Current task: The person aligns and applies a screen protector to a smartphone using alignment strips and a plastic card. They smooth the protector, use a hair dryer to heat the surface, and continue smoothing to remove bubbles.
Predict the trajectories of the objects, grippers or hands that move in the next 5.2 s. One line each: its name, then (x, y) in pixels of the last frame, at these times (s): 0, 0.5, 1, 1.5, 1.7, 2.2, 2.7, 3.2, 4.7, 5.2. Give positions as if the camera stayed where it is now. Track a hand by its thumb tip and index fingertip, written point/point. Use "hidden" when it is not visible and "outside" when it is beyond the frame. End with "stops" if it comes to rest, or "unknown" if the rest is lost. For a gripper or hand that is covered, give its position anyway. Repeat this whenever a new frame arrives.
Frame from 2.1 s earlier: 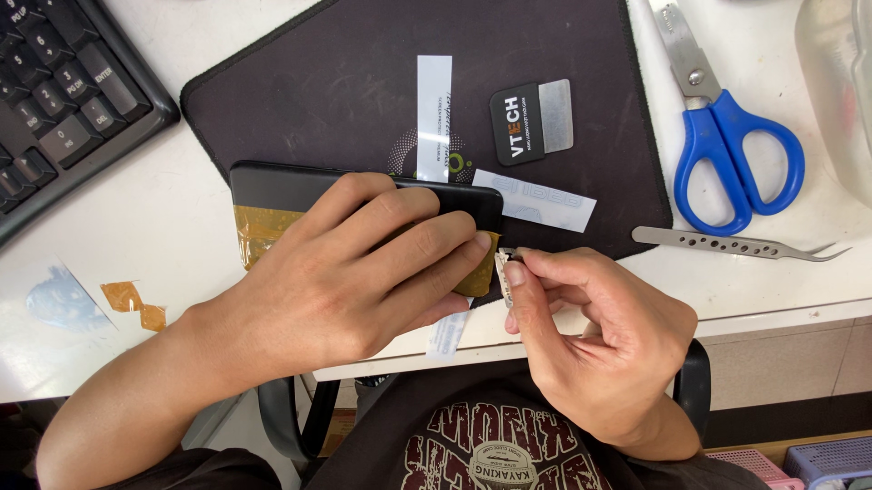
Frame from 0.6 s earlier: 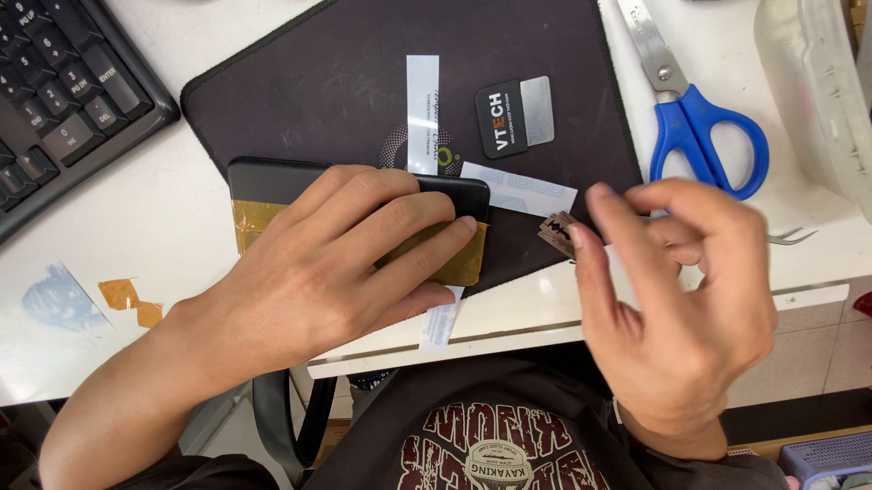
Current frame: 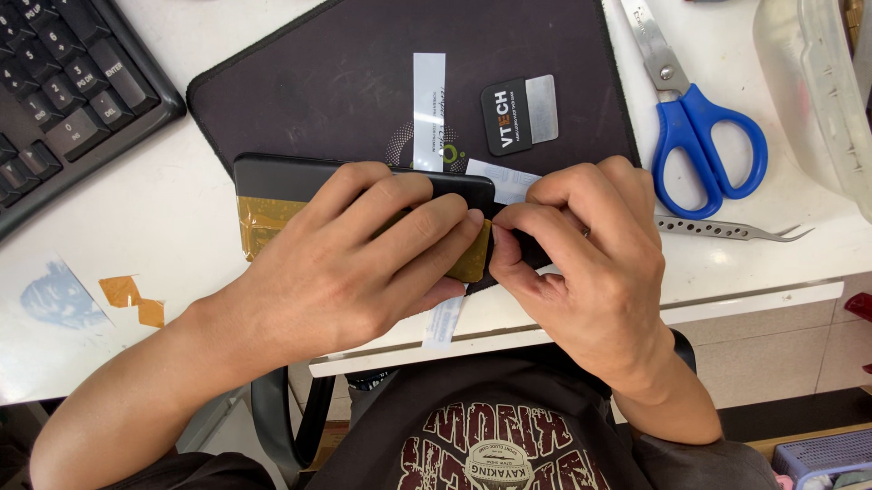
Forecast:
black smartphone with amber tape: (364, 218) (366, 217) (365, 227) (367, 226) (365, 229) (357, 229) (364, 245) (335, 240) (345, 235) (343, 237)
double-edge razor blade: hidden hidden hidden (588, 256) (588, 256) (588, 256) (588, 256) (563, 258) hidden hidden
small amber tape scrap: hidden hidden (489, 244) (532, 265) (525, 243) hidden hidden hidden hidden hidden
white plastic strip: (512, 184) (512, 184) (512, 184) (512, 184) (512, 184) (512, 184) (512, 184) (512, 184) (544, 231) (542, 236)
white plastic strip with black print: (429, 112) (431, 111) (431, 122) (433, 119) (432, 124) (421, 125) (426, 141) (396, 129) (404, 119) (406, 124)
white plastic strip: (443, 320) (444, 321) (443, 327) (445, 329) (441, 334) (438, 332) (445, 339) (428, 336) stops
left hand: (454, 292)/(471, 215) (455, 286)/(469, 216) (457, 304)/(473, 221) (457, 307)/(478, 226) (457, 310)/(479, 229) (460, 302)/(489, 232) (427, 292)/(443, 221) (360, 298)/(347, 183) (417, 302)/(368, 161) (417, 302)/(368, 165)
right hand: (495, 228)/(505, 218) (495, 238)/(508, 234) (509, 254)/(530, 225) (524, 244)/(543, 248) (540, 233)/(552, 225) (615, 447)/(642, 436) (731, 319)/(715, 284) (544, 257)/(577, 216) (502, 237)/(500, 239) (498, 242)/(493, 241)

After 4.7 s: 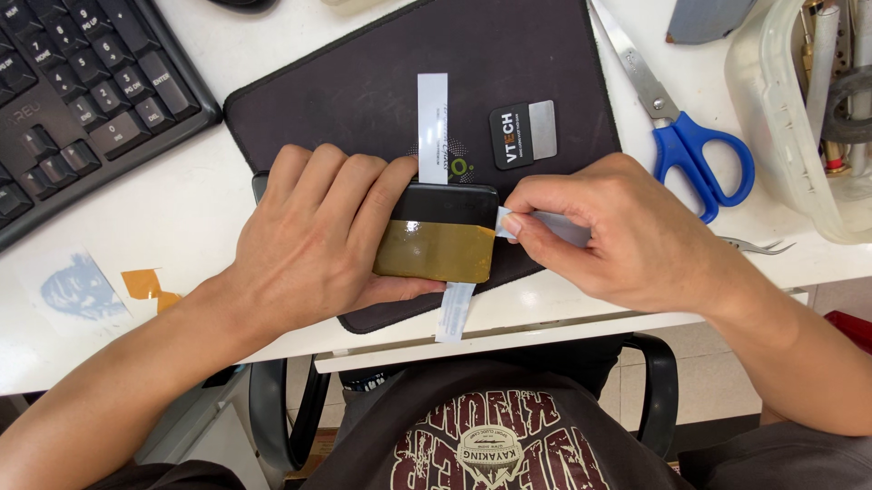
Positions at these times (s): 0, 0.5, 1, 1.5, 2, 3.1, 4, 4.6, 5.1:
white plastic strip: (552, 227) (550, 231) (553, 228) (554, 229) (549, 219) (538, 233) (542, 253) (536, 249) (533, 251)
white plastic strip with black print: (433, 128) (434, 132) (437, 133) (432, 132) (432, 131) (430, 133) (424, 125) (417, 120) (417, 117)
left hand: (436, 291)/(401, 162) (436, 291)/(401, 166) (432, 292)/(403, 165) (431, 291)/(401, 164) (431, 288)/(397, 161) (429, 289)/(400, 161) (425, 281)/(393, 156) stops
right hand: (515, 232)/(513, 235) (511, 236)/(506, 236) (521, 237)/(525, 242) (524, 235)/(540, 242) (506, 232)/(503, 243) (498, 233)/(502, 239) (494, 257)/(503, 260) stops

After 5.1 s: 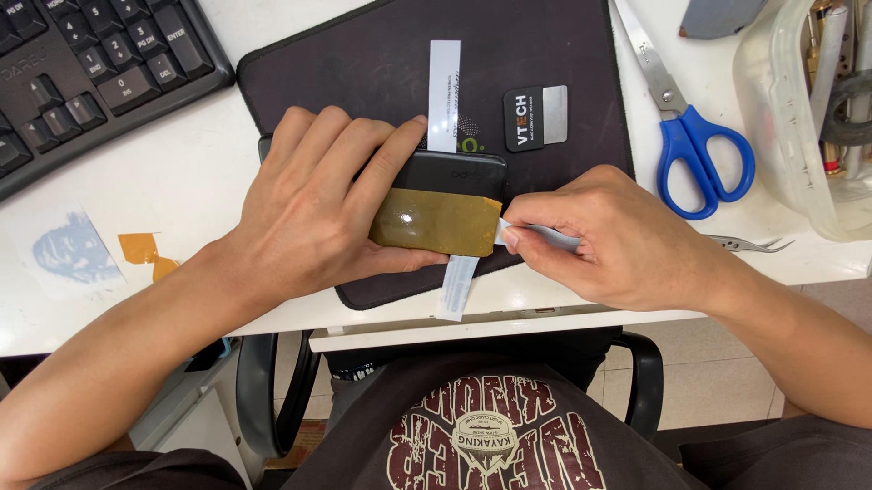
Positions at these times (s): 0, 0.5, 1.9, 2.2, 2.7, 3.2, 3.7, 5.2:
black smartphone with amber tape: (381, 197) (383, 200) (343, 273) outside outside (402, 447) (388, 262) (395, 265)
white plastic strip: (549, 237) (545, 242) (533, 426) outside (414, 486) (492, 474) (553, 353) hidden
white plastic strip with black print: (444, 95) (446, 103) (371, 215) (363, 349) (355, 482) (342, 404) (398, 174) (427, 183)
white plastic strip: (455, 289) (455, 292) (439, 370) outside (483, 481) (488, 468) (483, 334) (492, 342)
white and purple hair dryer: hidden hidden hidden hidden hidden hidden (583, 254) (749, 149)
white desk drawer: (555, 323) (555, 323) (555, 323) (543, 306) (533, 170) hidden hidden hidden
left hand: (434, 267)/(413, 126) (431, 267)/(416, 129) (388, 305)/(335, 202) outside/(286, 411) outside/(403, 443) (422, 462)/(372, 379) (408, 300)/(406, 169) (452, 277)/(425, 218)

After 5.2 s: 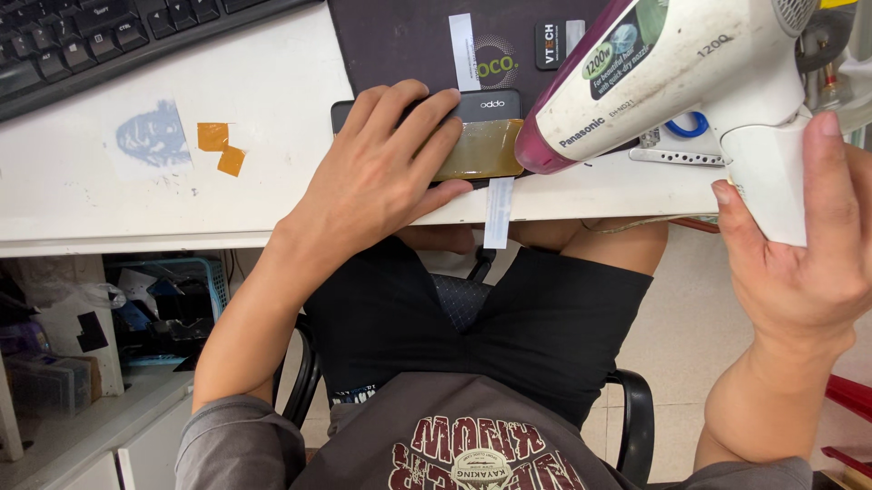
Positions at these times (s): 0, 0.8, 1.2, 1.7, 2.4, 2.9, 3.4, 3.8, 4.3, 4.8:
white plastic strip with black print: (465, 52) (446, 53) stops
white and purple hair dryer: (695, 68) (697, 65) (706, 65) (692, 60) (689, 63) (684, 62) (688, 41) (690, 36) (708, 26) (716, 22)
left hand: (465, 185)/(450, 122) (464, 196)/(463, 152) (420, 194)/(415, 112) (462, 189)/(455, 137) (467, 179)/(456, 137) (455, 169)/(455, 143) (463, 176)/(468, 143) (479, 205)/(484, 147) (502, 257)/(493, 146) (508, 264)/(500, 142)
right hand: (731, 184)/(818, 131) (730, 185)/(819, 131) (736, 190)/(827, 144) (725, 184)/(808, 133) (730, 187)/(806, 132) (729, 185)/(800, 132) (734, 175)/(809, 121) (735, 178)/(810, 120) (738, 175)/(824, 115) (738, 165)/(832, 110)

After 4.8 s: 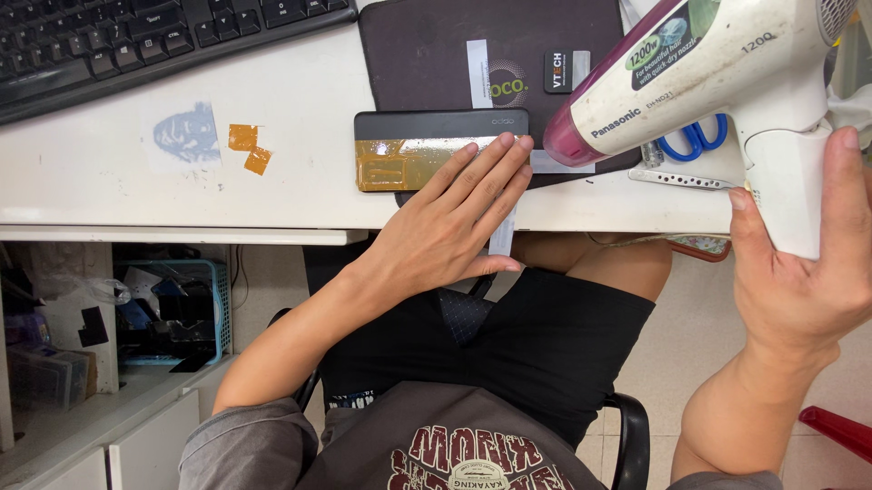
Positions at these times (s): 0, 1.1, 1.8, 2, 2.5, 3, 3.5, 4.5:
white and purple hair dryer: (729, 65) (730, 65) (734, 62) (733, 62) (735, 57) (738, 57) (747, 42) (720, 52)
left hand: (523, 276)/(522, 161) (522, 263)/(511, 146) (504, 230)/(494, 191) (514, 237)/(514, 168) (534, 231)/(528, 131) (510, 227)/(487, 111) (518, 271)/(513, 155) (433, 237)/(400, 140)
right hand: (744, 196)/(834, 149) (747, 202)/(835, 155) (749, 197)/(844, 154) (749, 197)/(844, 148) (745, 196)/(841, 144) (750, 193)/(847, 148) (756, 191)/(853, 145) (738, 189)/(827, 147)

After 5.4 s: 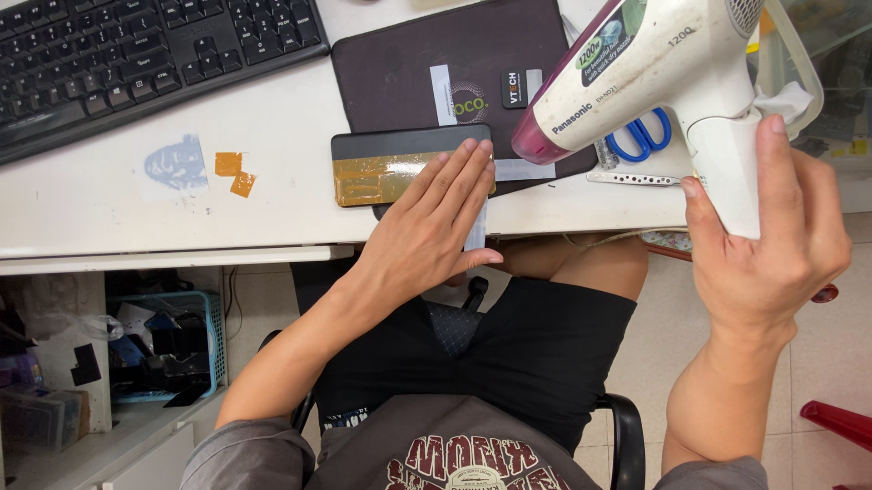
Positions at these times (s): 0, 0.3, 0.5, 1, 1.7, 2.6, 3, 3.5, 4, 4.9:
white and purple hair dryer: (664, 60) (660, 58) (660, 57) (645, 58) (640, 55) (637, 61) (634, 58) (643, 58) (647, 60) (640, 70)
left hand: (505, 263)/(484, 162) (490, 248)/(464, 150) (476, 256)/(456, 172) (421, 252)/(378, 167) (491, 272)/(457, 174) (468, 264)/(432, 176) (440, 249)/(400, 170) (470, 245)/(452, 170) (454, 202)/(456, 154) (445, 209)/(441, 142)
right hand: (694, 186)/(761, 137) (693, 184)/(759, 135) (693, 184)/(758, 133) (685, 182)/(749, 138) (688, 186)/(748, 136) (681, 184)/(744, 131) (678, 179)/(744, 136) (680, 185)/(744, 138) (682, 187)/(748, 140) (674, 189)/(739, 144)

